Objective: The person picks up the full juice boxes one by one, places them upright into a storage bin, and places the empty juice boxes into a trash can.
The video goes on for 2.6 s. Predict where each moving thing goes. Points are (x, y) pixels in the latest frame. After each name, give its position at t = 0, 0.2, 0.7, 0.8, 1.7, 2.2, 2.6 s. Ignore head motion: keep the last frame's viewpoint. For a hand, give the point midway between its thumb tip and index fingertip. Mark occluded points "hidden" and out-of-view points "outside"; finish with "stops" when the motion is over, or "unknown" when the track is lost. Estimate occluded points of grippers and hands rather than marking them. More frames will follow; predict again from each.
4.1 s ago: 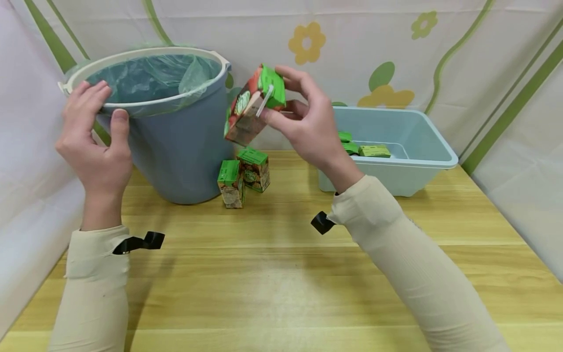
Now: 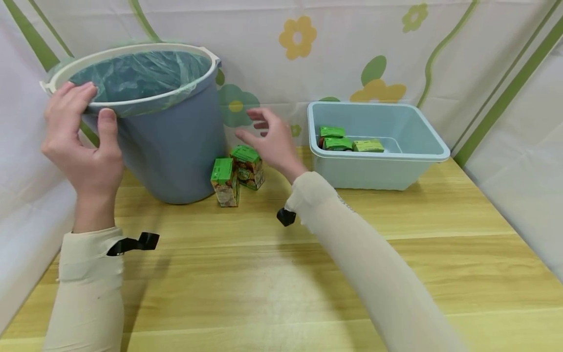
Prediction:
green-topped orange juice box: (248, 167) (248, 167) (248, 167) (248, 167) (249, 146) (248, 122) (243, 103)
right hand: (239, 119) (242, 134) (246, 151) (247, 152) (254, 131) (255, 106) (255, 86)

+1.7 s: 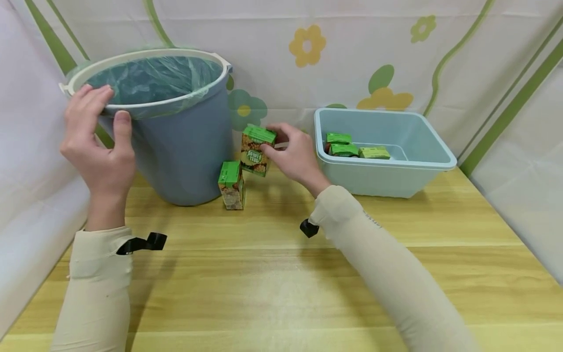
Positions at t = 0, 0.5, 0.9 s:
green-topped orange juice box: (257, 150) (258, 127) (254, 108)
right hand: (262, 135) (264, 111) (265, 91)

